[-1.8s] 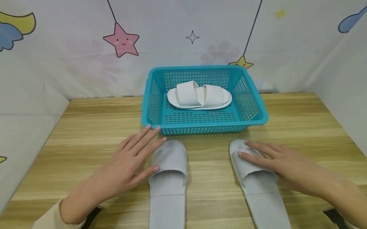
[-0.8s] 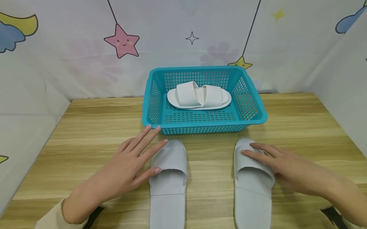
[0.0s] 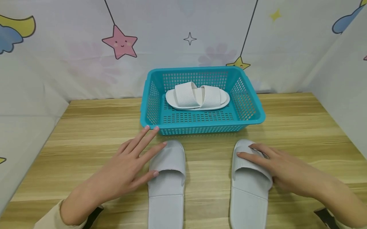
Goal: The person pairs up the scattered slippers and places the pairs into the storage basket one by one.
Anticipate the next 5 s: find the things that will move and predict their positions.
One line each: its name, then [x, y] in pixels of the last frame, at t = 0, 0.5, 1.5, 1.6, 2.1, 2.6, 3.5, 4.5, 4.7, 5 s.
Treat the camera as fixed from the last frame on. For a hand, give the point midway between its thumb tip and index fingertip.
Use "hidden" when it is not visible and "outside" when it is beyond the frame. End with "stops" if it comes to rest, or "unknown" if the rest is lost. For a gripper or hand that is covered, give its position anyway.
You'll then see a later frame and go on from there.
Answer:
light gray slide slipper: [166, 188] [166, 188] [166, 188] [166, 188] [166, 188] [167, 186] [169, 189] [174, 191] [175, 191] [179, 188]
left hand: [160, 157] [160, 158] [157, 157] [156, 156] [159, 154] [163, 160] [163, 163] [161, 170] stops

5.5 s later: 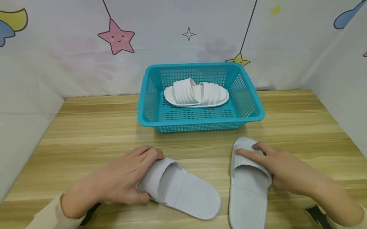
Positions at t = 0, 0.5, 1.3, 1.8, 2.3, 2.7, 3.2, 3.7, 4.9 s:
light gray slide slipper: [176, 188] [177, 178] [180, 176] [181, 176] [182, 176] [182, 174] [184, 173] [186, 171] [187, 170]
light gray slide slipper: [250, 184] [244, 185] [239, 183] [239, 181] [240, 180] [240, 168] [243, 168] [243, 168] [233, 167]
left hand: [154, 175] [154, 171] [158, 169] [160, 170] [161, 170] [160, 169] [163, 169] [165, 168] [171, 168]
right hand: [251, 163] [250, 161] [245, 165] [245, 165] [245, 164] [243, 162] [240, 166] [235, 167] [223, 165]

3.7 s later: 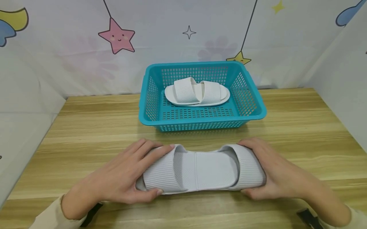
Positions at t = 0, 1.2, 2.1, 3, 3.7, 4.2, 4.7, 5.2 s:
light gray slide slipper: [187, 170] [187, 169] [192, 165] [193, 165] [194, 157] [201, 140] [209, 118] [206, 106]
light gray slide slipper: [244, 167] [234, 166] [225, 164] [226, 164] [230, 158] [240, 143] [248, 123] [243, 113]
left hand: [166, 167] [172, 168] [186, 163] [187, 163] [173, 153] [158, 146] [154, 144] [150, 140]
right hand: [236, 166] [224, 164] [216, 162] [216, 162] [220, 159] [229, 145] [237, 127] [233, 116]

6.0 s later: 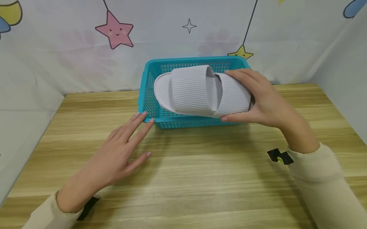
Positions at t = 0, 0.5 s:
light gray slide slipper: [230, 95] [224, 90]
right hand: [222, 98] [215, 93]

